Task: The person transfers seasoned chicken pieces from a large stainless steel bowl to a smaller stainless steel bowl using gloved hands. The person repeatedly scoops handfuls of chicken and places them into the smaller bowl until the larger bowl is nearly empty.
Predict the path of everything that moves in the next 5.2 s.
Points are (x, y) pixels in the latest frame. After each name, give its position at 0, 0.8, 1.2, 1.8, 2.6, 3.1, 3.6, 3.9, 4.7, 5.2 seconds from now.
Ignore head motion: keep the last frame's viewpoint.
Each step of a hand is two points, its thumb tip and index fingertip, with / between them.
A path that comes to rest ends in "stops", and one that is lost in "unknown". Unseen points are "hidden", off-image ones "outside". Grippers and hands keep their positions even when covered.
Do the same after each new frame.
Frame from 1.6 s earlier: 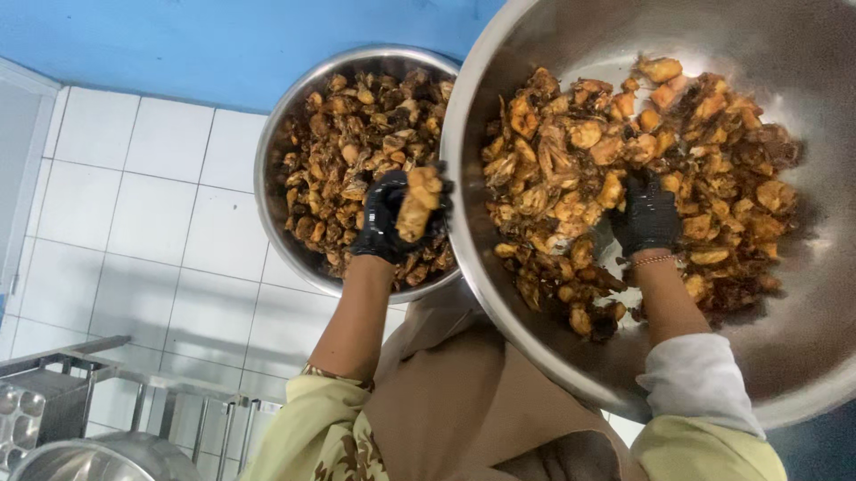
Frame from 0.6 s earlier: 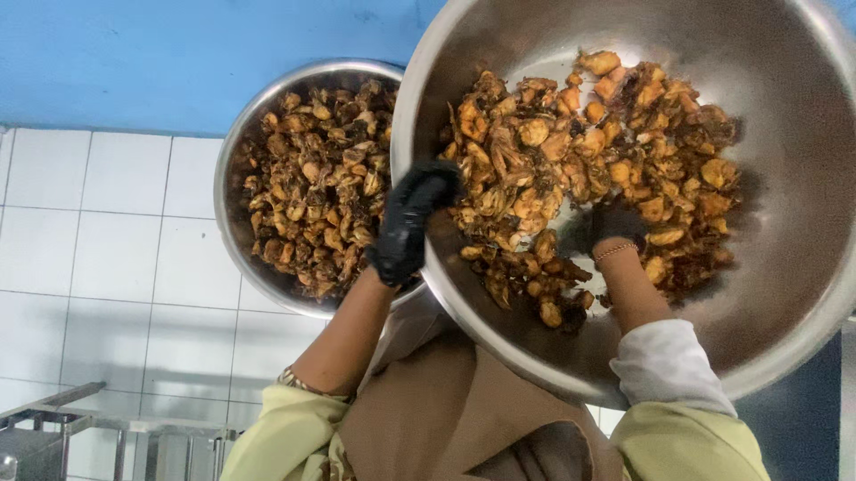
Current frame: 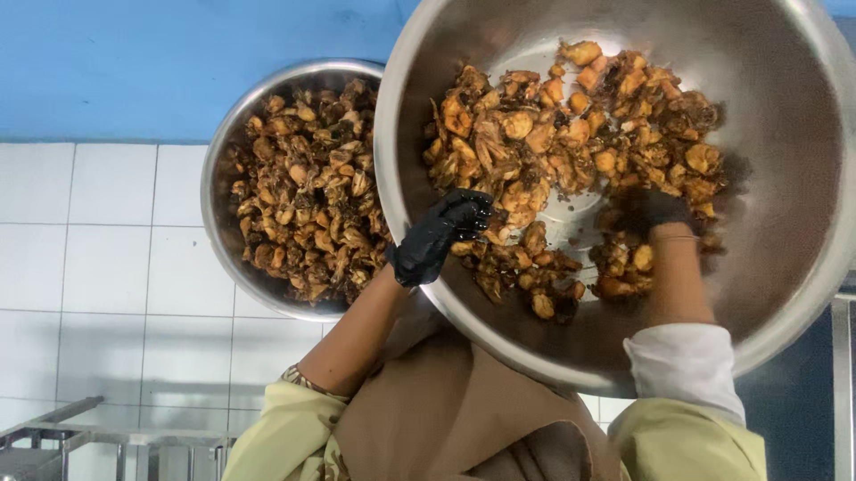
large stainless steel bowl: (613, 163) (613, 163) (613, 163) (613, 163) (618, 150) (603, 181) (593, 208) stops
handful of seasoned chicken: hidden (520, 229) (487, 230) (285, 200) hidden hidden hidden hidden hidden hidden
handful of seasoned chicken: hidden hidden hidden hidden hidden hidden hidden (544, 219) (396, 211) (294, 216)
left hand: (469, 207)/(485, 200) (479, 189)/(511, 193) (481, 197)/(506, 205) (253, 178)/(277, 174) (389, 97)/(377, 103) (415, 269)/(412, 262) (450, 223)/(460, 201) (461, 217)/(463, 204) (358, 205)/(384, 196) (283, 204)/(289, 193)
right hand: (616, 220)/(628, 198) (545, 198)/(519, 176) (518, 218)/(500, 171) (665, 271)/(682, 243) (679, 341)/(679, 330) (619, 247)/(617, 225) (518, 226)/(518, 206) (566, 213)/(548, 191) (512, 227)/(506, 208) (490, 239)/(491, 233)

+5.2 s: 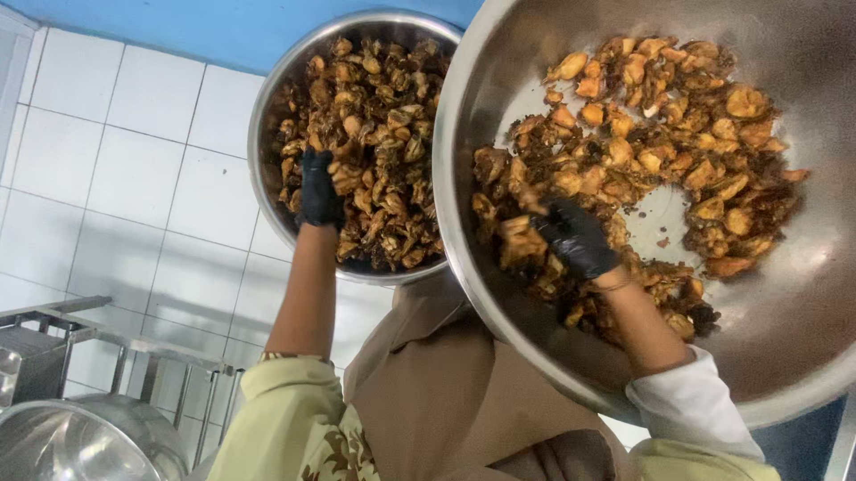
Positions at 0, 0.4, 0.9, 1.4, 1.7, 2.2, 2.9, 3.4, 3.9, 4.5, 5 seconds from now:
handful of seasoned chicken: (524, 230) (527, 204) (495, 217) (536, 225) (516, 221) (355, 146) hidden hidden hidden hidden hidden
handful of seasoned chicken: hidden hidden hidden hidden hidden hidden hidden (525, 232) (292, 144) hidden hidden
handful of seasoned chicken: hidden hidden hidden hidden hidden hidden hidden hidden hidden (538, 198) (560, 188)
left hand: (330, 152)/(336, 143) (509, 191)/(512, 163) (493, 182)/(510, 184) (525, 210)/(551, 198) (498, 204)/(514, 210) (331, 141)/(345, 139) (550, 238)/(561, 219) (524, 213)/(546, 214) (305, 138)/(310, 137) (416, 144)/(418, 131) (513, 175)/(525, 163)
right hand: (533, 219)/(534, 214) (578, 206)/(569, 179) (546, 225)/(550, 197) (589, 208)/(585, 192) (598, 203)/(590, 182) (544, 231)/(522, 206) (516, 258)/(509, 238) (517, 274)/(539, 189) (576, 191)/(587, 163) (541, 199)/(541, 183) (573, 188)/(566, 153)

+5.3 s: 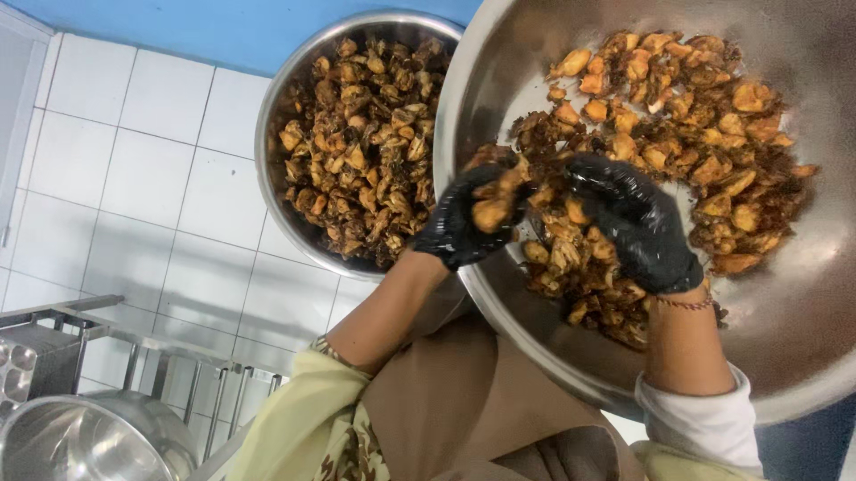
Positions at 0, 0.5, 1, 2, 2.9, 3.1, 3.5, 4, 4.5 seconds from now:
handful of seasoned chicken: (498, 198) (320, 159) hidden hidden hidden hidden hidden hidden hidden
handful of seasoned chicken: hidden hidden hidden (524, 203) (311, 151) (300, 135) hidden hidden hidden
left hand: (485, 166)/(507, 170) (297, 152)/(311, 147) (356, 159)/(370, 149) (503, 184)/(538, 190) (294, 143)/(304, 141) (321, 141)/(328, 132) (363, 144)/(375, 128) (378, 152)/(392, 141) (384, 156)/(399, 145)
right hand: (584, 215)/(581, 170) (548, 225)/(556, 210) (511, 236)/(518, 211) (530, 221)/(539, 182) (687, 192)/(729, 175) (671, 197)/(697, 195) (779, 197)/(774, 203) (723, 236)/(738, 235) (788, 195)/(772, 183)

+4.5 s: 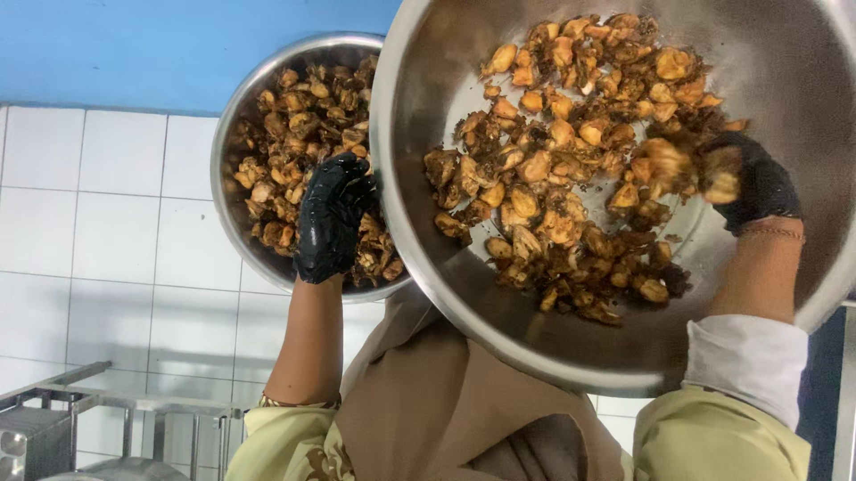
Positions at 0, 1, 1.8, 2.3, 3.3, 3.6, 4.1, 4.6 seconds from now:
handful of seasoned chicken: (720, 175) (479, 223) (471, 213) (495, 222) (291, 142) hidden hidden hidden
handful of seasoned chicken: hidden hidden hidden hidden hidden hidden (560, 187) (351, 177)
left hand: (332, 173)/(347, 159) (474, 189)/(500, 183) (455, 172)/(482, 173) (469, 178)/(495, 187) (260, 133)/(269, 129) (370, 144)/(381, 138) (499, 176)/(510, 158) (325, 163)/(345, 159)
right hand: (743, 147)/(727, 138) (682, 164)/(691, 166) (570, 220)/(582, 173) (611, 200)/(597, 151) (589, 188)/(592, 189) (555, 222)/(559, 203) (546, 190)/(551, 173) (528, 234)/(529, 214)

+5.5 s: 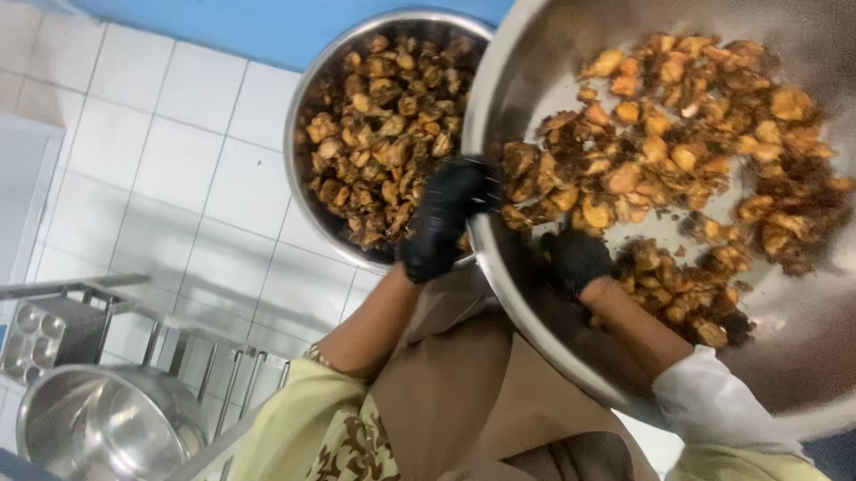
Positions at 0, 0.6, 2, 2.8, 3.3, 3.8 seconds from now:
handful of seasoned chicken: hidden hidden (548, 239) (514, 214) (349, 161) hidden
left hand: (465, 179)/(478, 166) (531, 208)/(551, 182) (447, 163)/(458, 149) (501, 197)/(525, 199) (337, 154)/(353, 152) (374, 130)/(380, 113)
right hand: (546, 246)/(560, 232) (556, 197)/(549, 163) (537, 243)/(547, 213) (523, 253)/(531, 178) (595, 217)/(601, 190) (538, 236)/(537, 212)

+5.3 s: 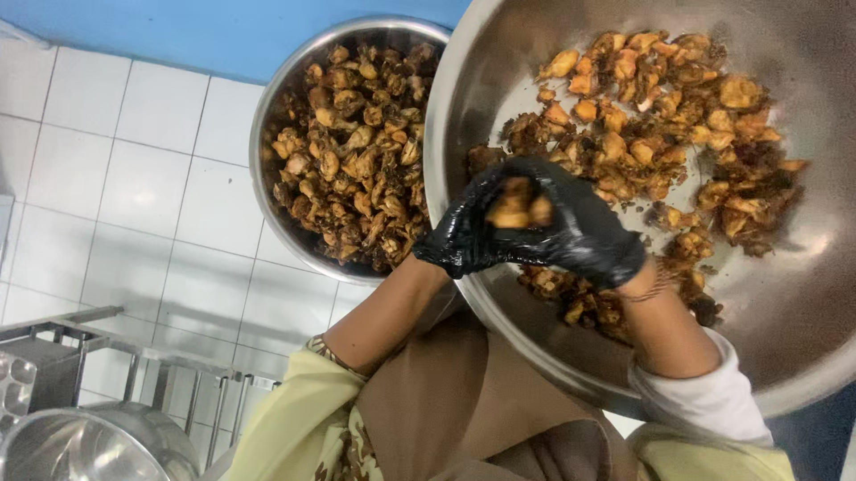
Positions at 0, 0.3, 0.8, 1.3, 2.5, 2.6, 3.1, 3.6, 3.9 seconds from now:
handful of seasoned chicken: (518, 206) (478, 213) (341, 150) hidden hidden hidden hidden hidden hidden
handful of seasoned chicken: hidden hidden hidden (536, 182) (551, 218) (488, 209) (350, 118) hidden hidden
left hand: (492, 175)/(524, 175) (461, 198)/(487, 188) (320, 134)/(332, 132) (358, 145)/(368, 135) (445, 218)/(467, 182) (430, 212)/(450, 181) (366, 124)/(351, 122) (371, 103)/(345, 92) (363, 97)/(348, 80)
right hand: (522, 231)/(516, 187) (537, 183)/(539, 159) (499, 233)/(501, 224) (553, 191)/(550, 164) (540, 246)/(528, 198) (488, 233)/(473, 201) (512, 226)/(512, 183) (608, 262)/(618, 233) (654, 259)/(665, 242)

